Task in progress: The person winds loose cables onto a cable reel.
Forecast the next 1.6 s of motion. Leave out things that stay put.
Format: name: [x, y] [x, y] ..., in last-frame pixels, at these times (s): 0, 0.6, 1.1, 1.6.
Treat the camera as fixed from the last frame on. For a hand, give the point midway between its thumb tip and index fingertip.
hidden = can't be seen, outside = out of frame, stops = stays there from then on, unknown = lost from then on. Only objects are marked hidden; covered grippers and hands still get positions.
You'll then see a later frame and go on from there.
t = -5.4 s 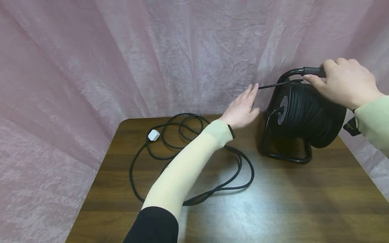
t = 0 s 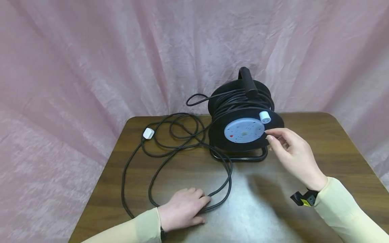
black cable with white plug: [179, 161] [169, 154] [171, 156] [177, 153]
left hand: [206, 206] [170, 189] [181, 144] [197, 104]
right hand: [266, 135] [263, 136] [266, 135] [267, 125]

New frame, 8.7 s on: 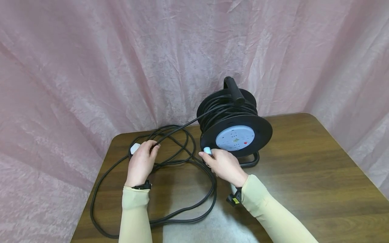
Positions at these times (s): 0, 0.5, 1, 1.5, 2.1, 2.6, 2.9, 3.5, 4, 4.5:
left hand: [158, 145] [162, 146] [165, 148] [167, 148] [165, 148] [164, 149] [164, 149] [164, 148] stops
right hand: [204, 159] [203, 153] [207, 147] [216, 139] [226, 134] [236, 131] [242, 129] [250, 129] [257, 131] [260, 133]

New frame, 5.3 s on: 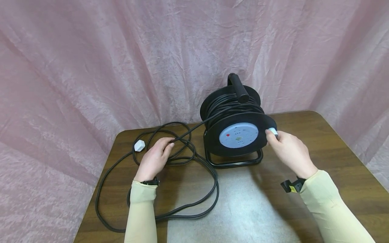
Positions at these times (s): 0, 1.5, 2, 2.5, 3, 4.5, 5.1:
left hand: [173, 141] [178, 144] [179, 149] [179, 152] [179, 152] [184, 158] [184, 158]
right hand: [268, 139] [257, 153] [252, 156] [247, 158] [241, 160] [225, 163] [219, 163]

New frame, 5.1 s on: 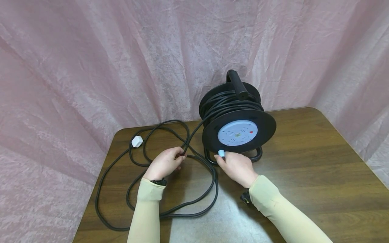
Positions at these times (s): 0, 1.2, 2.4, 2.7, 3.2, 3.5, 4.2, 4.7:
left hand: [184, 157] [181, 148] [179, 145] [178, 145] [177, 143] stops
right hand: [220, 162] [210, 156] [211, 141] [214, 138] [223, 130] [225, 129] [236, 125] [243, 125]

